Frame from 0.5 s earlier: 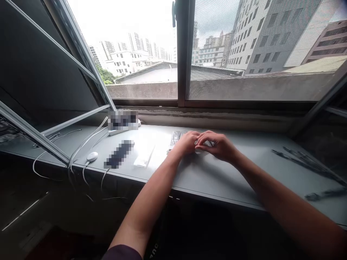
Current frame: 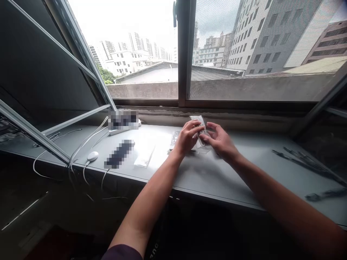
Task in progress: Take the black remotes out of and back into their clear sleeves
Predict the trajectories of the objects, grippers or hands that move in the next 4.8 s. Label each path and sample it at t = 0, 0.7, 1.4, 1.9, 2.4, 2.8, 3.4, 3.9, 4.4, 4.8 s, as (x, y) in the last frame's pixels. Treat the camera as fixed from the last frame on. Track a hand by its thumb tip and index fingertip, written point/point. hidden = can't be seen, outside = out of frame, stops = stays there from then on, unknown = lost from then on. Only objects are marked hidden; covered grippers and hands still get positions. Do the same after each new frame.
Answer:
black remote control: (200, 135) (198, 145) (201, 147) (204, 149) (205, 150) (208, 152) (208, 153) (209, 153) stops
clear plastic sleeve: (200, 133) (199, 146) (201, 147) (201, 145) (199, 140) (199, 138) (196, 134) (195, 132) (195, 130) (193, 128)
left hand: (198, 132)/(206, 127) (189, 120)/(193, 126) (193, 123)/(196, 128) (197, 125)/(200, 131) unknown
right hand: (201, 135)/(203, 125) (194, 145)/(195, 148) (193, 145)/(196, 147) (194, 144)/(196, 146) (195, 143)/(195, 144) stops

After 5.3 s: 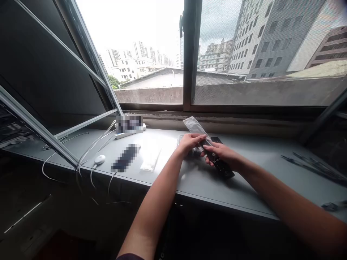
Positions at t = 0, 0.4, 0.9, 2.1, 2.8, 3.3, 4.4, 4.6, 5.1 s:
black remote control: (219, 162) (221, 161) (223, 152) (221, 155) (220, 154) (221, 157) stops
clear plastic sleeve: (198, 133) (193, 131) (184, 129) (187, 134) (182, 127) (193, 131) (152, 156) (152, 158) (155, 153)
left hand: (208, 136)/(207, 139) (201, 130)/(200, 130) (185, 125)/(182, 124) (164, 126)/(169, 122) (179, 124)/(180, 122) (191, 125)/(191, 124) (158, 147)/(153, 141) (159, 144)/(151, 139) (161, 146)/(158, 139)
right hand: (202, 146)/(200, 146) (202, 146)/(202, 148) (211, 136)/(208, 135) (205, 142)/(199, 140) (207, 140)/(202, 139) (207, 142)/(198, 141) stops

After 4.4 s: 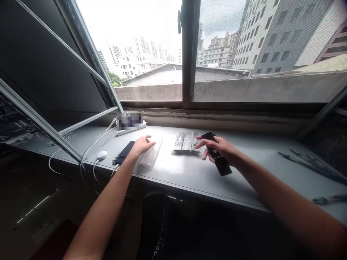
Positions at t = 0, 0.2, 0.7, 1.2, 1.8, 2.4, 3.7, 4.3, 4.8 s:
black remote control: (217, 154) (217, 154) (217, 154) (217, 154) (214, 140) (209, 138) (211, 135) (209, 138) (209, 138)
clear plastic sleeve: (151, 152) (151, 155) (154, 150) (154, 144) stops
left hand: (157, 143)/(152, 138) (159, 141)/(150, 137) (161, 143)/(157, 136) (209, 131)/(212, 133) (189, 123)/(193, 126) (180, 122)/(184, 126) (183, 124)/(187, 129) stops
right hand: (202, 140)/(196, 139) (202, 140)/(197, 139) (202, 141)/(197, 139) (209, 129)/(203, 144) (212, 133)/(204, 135) (210, 134)/(203, 134) (214, 131)/(207, 131) (210, 134)/(202, 134) (208, 133)/(203, 134)

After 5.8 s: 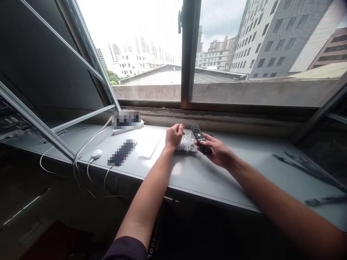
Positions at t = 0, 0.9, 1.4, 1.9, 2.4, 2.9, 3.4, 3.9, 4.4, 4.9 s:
black remote control: (201, 139) (207, 136) (206, 145) (206, 146) (204, 144) (203, 145) (202, 145) (202, 145) (201, 140) (201, 140)
left hand: (182, 125)/(185, 130) (183, 126)/(185, 130) (183, 126)/(186, 131) (183, 126)/(185, 130) (182, 126)/(185, 131) (183, 126)/(185, 131) (183, 126)/(185, 131) (183, 126)/(186, 131) (184, 127)/(186, 131) (194, 140)/(197, 141)
right hand: (201, 142)/(198, 134) (204, 137)/(210, 123) (204, 142)/(201, 137) (204, 142)/(204, 141) (198, 155)/(199, 142) (201, 157)/(199, 143) (200, 158)/(198, 143) (200, 158)/(198, 143) (200, 161)/(197, 141) (196, 154)/(196, 153)

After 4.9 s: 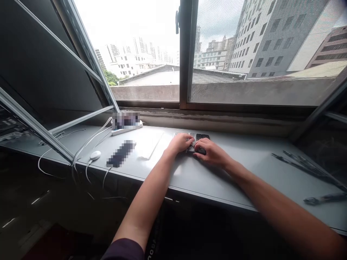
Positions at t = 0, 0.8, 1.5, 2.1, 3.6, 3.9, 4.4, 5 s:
black remote control: (192, 145) (192, 144) (192, 143) (189, 135) (197, 147) (197, 148) (198, 150) (200, 153)
clear plastic sleeve: (192, 145) (192, 144) (192, 143) (188, 133) (198, 150) (198, 150) (197, 147) (197, 142)
left hand: (193, 140)/(196, 141) (191, 136)/(193, 138) (188, 130)/(189, 137) (190, 125)/(184, 123) (190, 125)/(195, 130) (191, 124)/(195, 130) (193, 126)/(195, 133) (195, 128)/(195, 137)
right hand: (195, 154)/(195, 153) (196, 146)/(197, 148) (198, 141)/(200, 143) (198, 146)/(199, 147) (190, 148)/(192, 151) (189, 148)/(192, 151) (190, 147)/(192, 149) (192, 145)/(193, 147)

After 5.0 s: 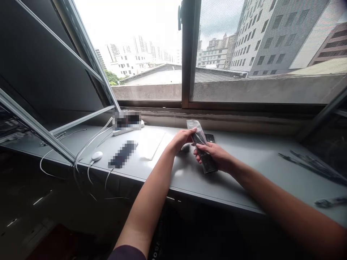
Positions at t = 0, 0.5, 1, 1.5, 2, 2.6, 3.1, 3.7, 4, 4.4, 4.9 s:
black remote control: (204, 153) (204, 151) (206, 153) (208, 154) (208, 154) (212, 153) (210, 167) (210, 158) (210, 164) stops
clear plastic sleeve: (201, 142) (199, 137) (197, 133) (194, 131) (174, 125) (187, 128) (183, 139) (191, 132) (187, 131) (179, 140) hidden
left hand: (199, 128)/(199, 137) (198, 127)/(199, 135) (199, 128)/(200, 136) (199, 129)/(201, 136) (174, 121)/(178, 120) (191, 125)/(199, 128) (182, 124)/(187, 123) (189, 128)/(193, 128) (185, 126)/(189, 125) (182, 130)/(183, 127) unknown
right hand: (195, 146)/(196, 147) (196, 145)/(197, 147) (196, 145)/(197, 147) (196, 144)/(197, 148) (197, 144)/(196, 145) (201, 140)/(192, 141) (194, 161)/(187, 165) (195, 149)/(189, 151) (195, 160)/(190, 166) (196, 159)/(189, 164) (194, 155)/(189, 164)

